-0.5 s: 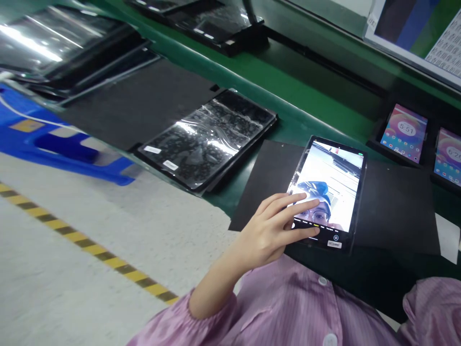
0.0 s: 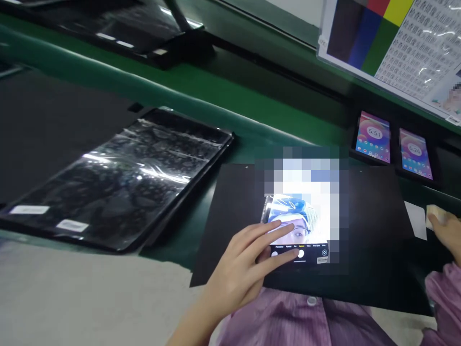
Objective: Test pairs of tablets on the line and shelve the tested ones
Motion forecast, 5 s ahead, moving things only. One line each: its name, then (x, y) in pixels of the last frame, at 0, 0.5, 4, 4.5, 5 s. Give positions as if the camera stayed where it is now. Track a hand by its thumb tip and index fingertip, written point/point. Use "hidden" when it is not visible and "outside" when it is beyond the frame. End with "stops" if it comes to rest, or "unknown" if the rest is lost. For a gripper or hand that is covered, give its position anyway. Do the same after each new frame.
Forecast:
black tablet with lit screen: (300, 213) (300, 213) (317, 111) (330, 93) (330, 93)
small white wiping pad: (434, 213) (410, 197) hidden hidden hidden
left hand: (262, 250)/(298, 251) (262, 257)/(298, 262) (282, 92)/(298, 105) (348, 148)/(343, 154) (434, 167)/(430, 172)
right hand: (432, 209)/(443, 215) (399, 203)/(410, 190) unknown

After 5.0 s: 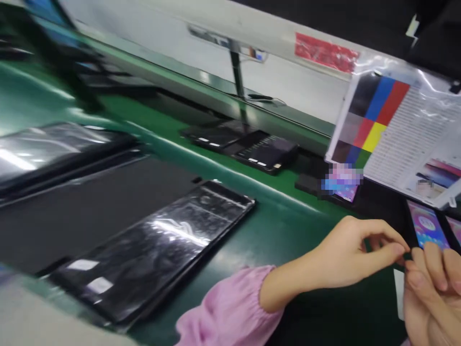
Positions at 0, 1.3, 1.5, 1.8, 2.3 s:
left hand: (406, 253)/(409, 256) (413, 261)/(419, 271) (415, 263)/(423, 271) (416, 269)/(425, 276) (417, 273)/(427, 281)
right hand: (410, 272)/(451, 301) (419, 261)/(454, 307) (418, 261)/(455, 311) (418, 265)/(460, 318) (416, 269)/outside

